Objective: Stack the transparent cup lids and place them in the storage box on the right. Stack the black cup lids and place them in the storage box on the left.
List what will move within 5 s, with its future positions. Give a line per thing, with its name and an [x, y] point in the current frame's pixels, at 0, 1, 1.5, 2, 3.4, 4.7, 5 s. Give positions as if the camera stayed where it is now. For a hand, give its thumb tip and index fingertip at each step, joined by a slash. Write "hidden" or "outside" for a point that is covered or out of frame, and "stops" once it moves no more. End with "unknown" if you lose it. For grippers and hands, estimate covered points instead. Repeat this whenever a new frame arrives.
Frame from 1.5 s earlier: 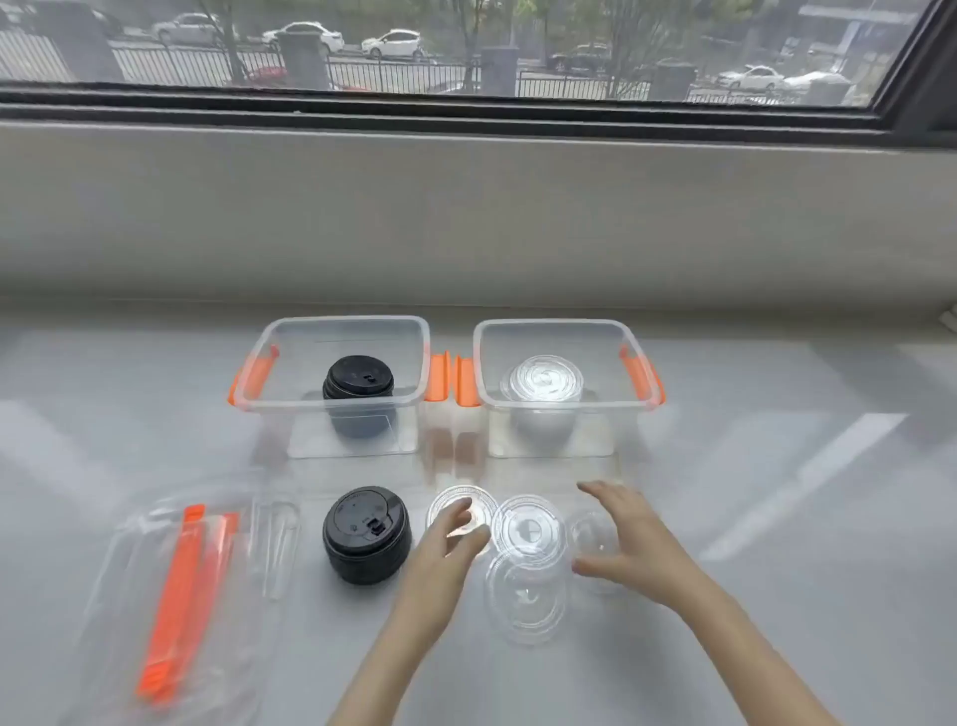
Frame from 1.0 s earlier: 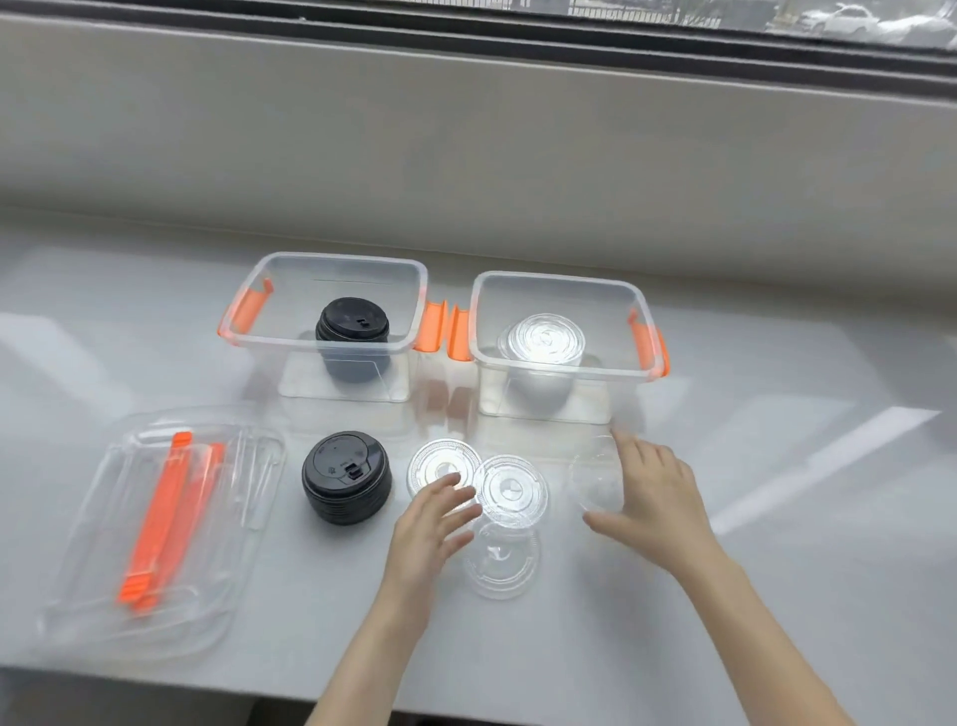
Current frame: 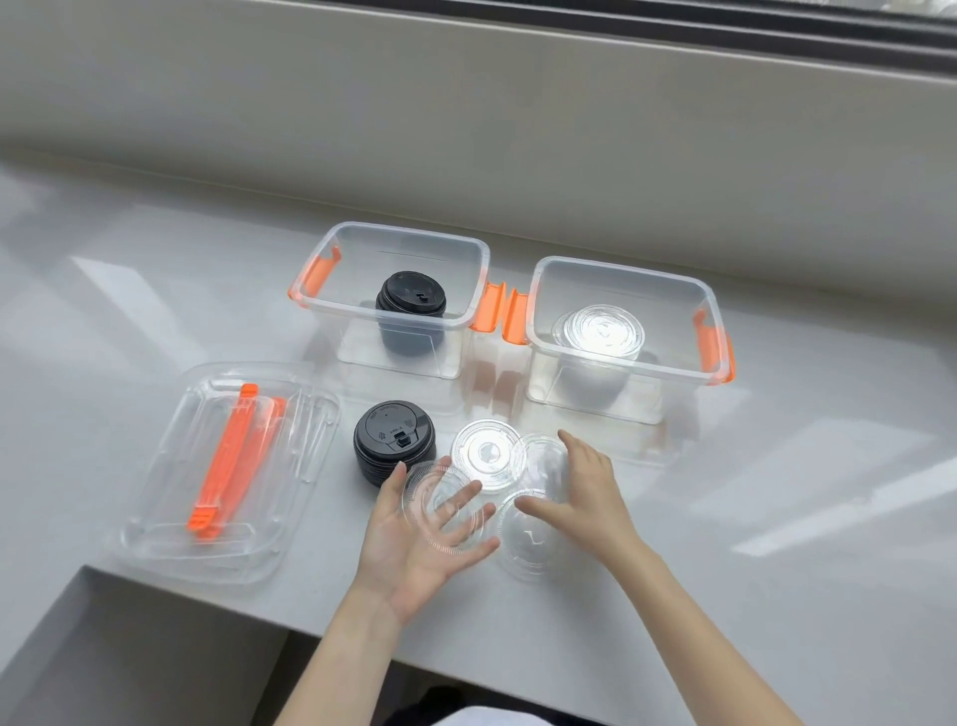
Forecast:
transparent cup lid: [446, 504] [386, 522] [424, 514] [424, 524] [616, 314] [606, 331] [606, 331]
transparent cup lid: [540, 469] [387, 518] [426, 513] [424, 523] [616, 312] [606, 330] [606, 330]
transparent cup lid: [489, 454] [481, 451] [430, 508] [424, 520] [617, 310] [606, 328] [606, 328]
transparent cup lid: [531, 537] [531, 537] [531, 537] [530, 524] [618, 306] [607, 327] [607, 327]
left hand: [414, 461]/[459, 462] [355, 480]/[406, 473] [398, 467]/[444, 469] [399, 477]/[442, 481] [595, 289]/[602, 290] [392, 401]/[396, 370] [403, 470]/[385, 416]
right hand: [515, 499]/[560, 427] [464, 479]/[496, 406] [413, 571]/[428, 449] [495, 571]/[528, 475] [655, 296]/[659, 289] [441, 428]/[444, 381] [397, 482]/[426, 398]

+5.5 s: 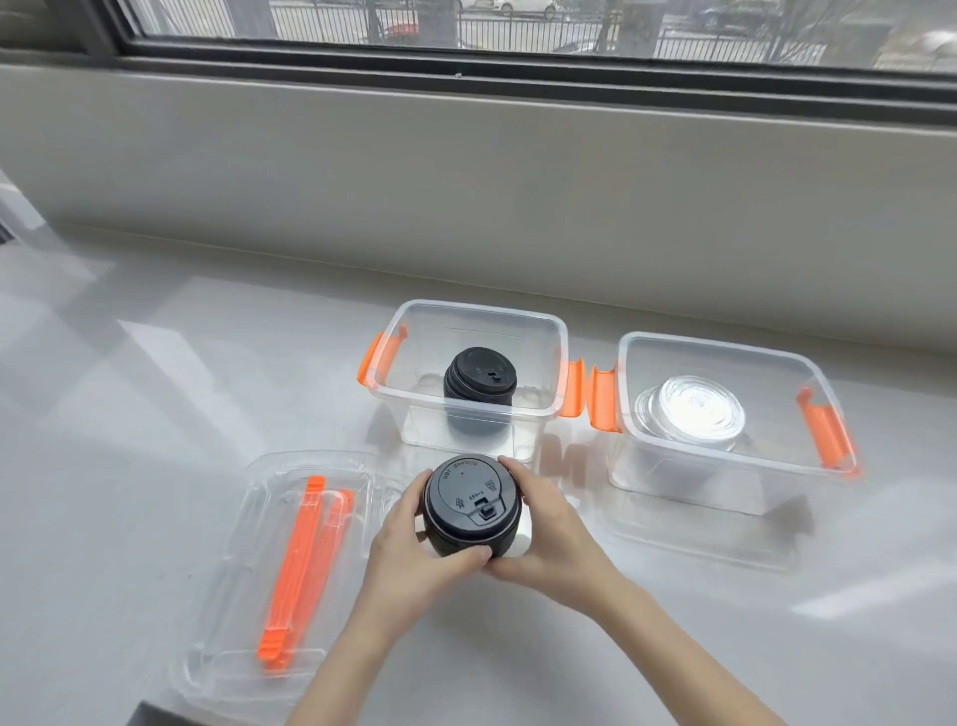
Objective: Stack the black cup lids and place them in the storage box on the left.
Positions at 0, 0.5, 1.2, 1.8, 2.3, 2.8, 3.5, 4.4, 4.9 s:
stack of black cup lids: [471, 507] [495, 330] [486, 355] [474, 353] [479, 360] stops
left hand: [491, 560]/[454, 468] [514, 358]/[489, 300] [501, 350]/[491, 344] [466, 342]/[462, 352] [472, 343]/[467, 343] [456, 325]/[432, 311] [701, 370]/[697, 378] [681, 370]/[657, 382] [696, 382]/[674, 394]
right hand: [475, 559]/[480, 467] [490, 384]/[512, 300] [491, 390]/[509, 359] [484, 336]/[485, 350] [499, 357]/[493, 362] [525, 327]/[523, 330] [754, 384]/[737, 390] [721, 385]/[711, 399] [728, 391]/[713, 406]

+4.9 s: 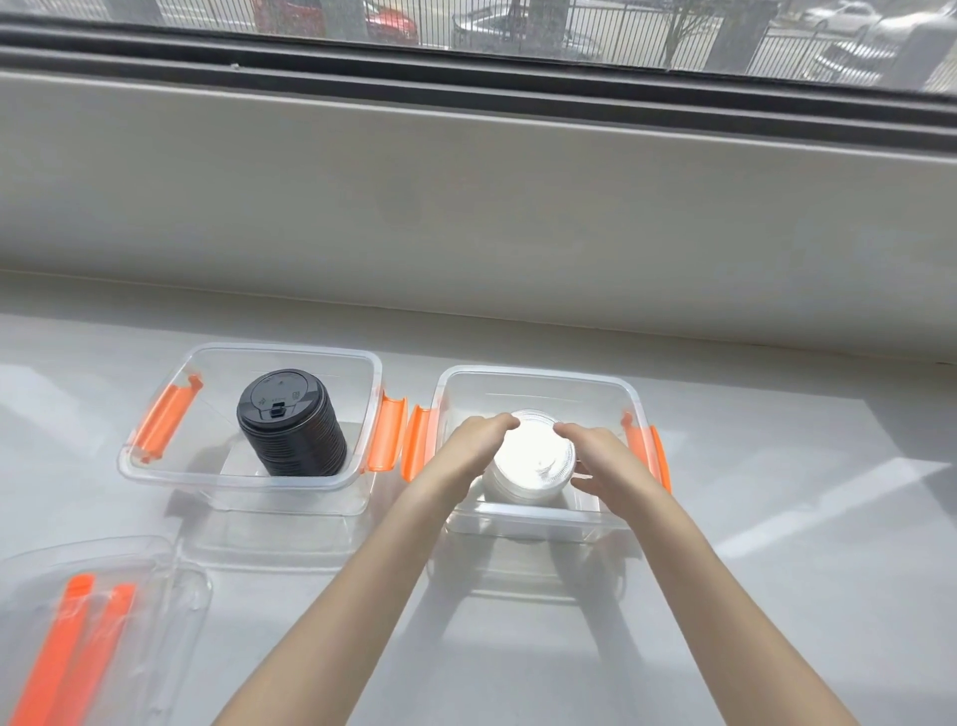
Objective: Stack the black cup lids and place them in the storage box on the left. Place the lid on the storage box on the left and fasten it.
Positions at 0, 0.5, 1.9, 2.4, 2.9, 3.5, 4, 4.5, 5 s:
clear box lid with orange handle: [52, 659] [52, 659] [52, 659] [47, 694] [34, 458] [245, 399] [261, 406] [265, 407] [246, 420]
left hand: [516, 419]/[507, 426] [516, 419]/[502, 429] outside outside outside [133, 384]/[141, 368] [161, 412]/[173, 397] [158, 412]/[138, 411] [135, 418]/[143, 427]
right hand: [551, 424]/[549, 434] [543, 424]/[544, 432] [145, 623]/[143, 604] [122, 677]/[101, 697] outside [207, 468]/[197, 441] [230, 485]/[223, 458] [243, 481]/[247, 454] [225, 494]/[227, 467]

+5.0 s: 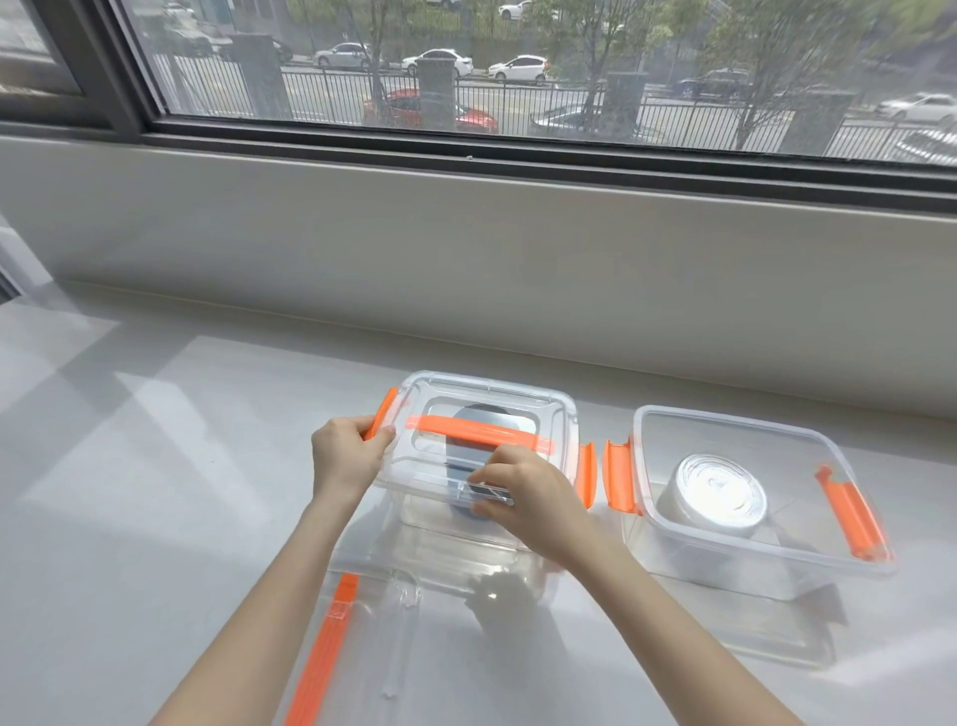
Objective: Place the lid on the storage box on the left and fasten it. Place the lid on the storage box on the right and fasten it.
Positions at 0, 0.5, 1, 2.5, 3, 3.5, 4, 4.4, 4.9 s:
clear box lid with orange handle: [321, 656] [321, 656] [321, 656] [320, 669] [387, 607] [667, 487] [780, 460] [728, 468] [714, 469]
left hand: [387, 423]/[385, 433] [379, 423]/[384, 433] [374, 424]/[378, 441] [273, 651]/[260, 622] [268, 618]/[276, 588] [538, 429]/[581, 458] [737, 466]/[707, 418] [660, 467]/[650, 453] [670, 477]/[606, 472]
right hand: [473, 495]/[468, 472] [546, 451]/[587, 447] [546, 456]/[589, 428] [408, 649]/[406, 648] [475, 591]/[468, 575] [829, 464]/[803, 465] [790, 539]/[770, 508] [729, 538]/[713, 512] [831, 476]/[836, 449]

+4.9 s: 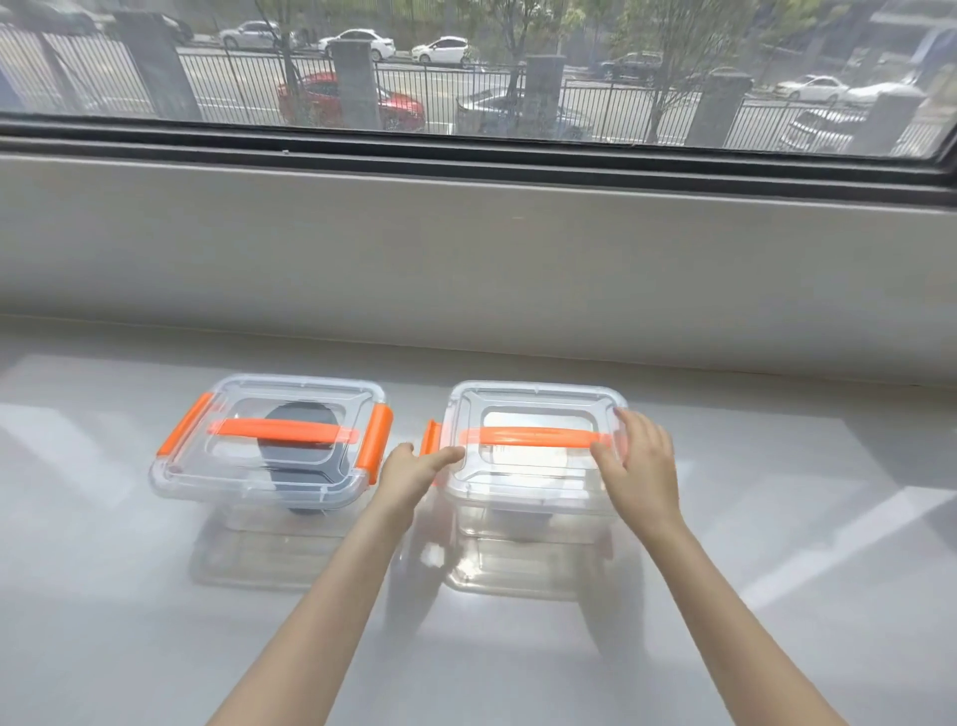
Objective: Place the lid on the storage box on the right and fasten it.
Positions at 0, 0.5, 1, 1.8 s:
left hand: [466, 452]/[427, 452] [440, 453]/[432, 476] [437, 445]/[432, 471] [450, 446]/[431, 472]
right hand: [595, 435]/[609, 410] [608, 449]/[635, 453] [609, 447]/[633, 436] [612, 442]/[624, 444]

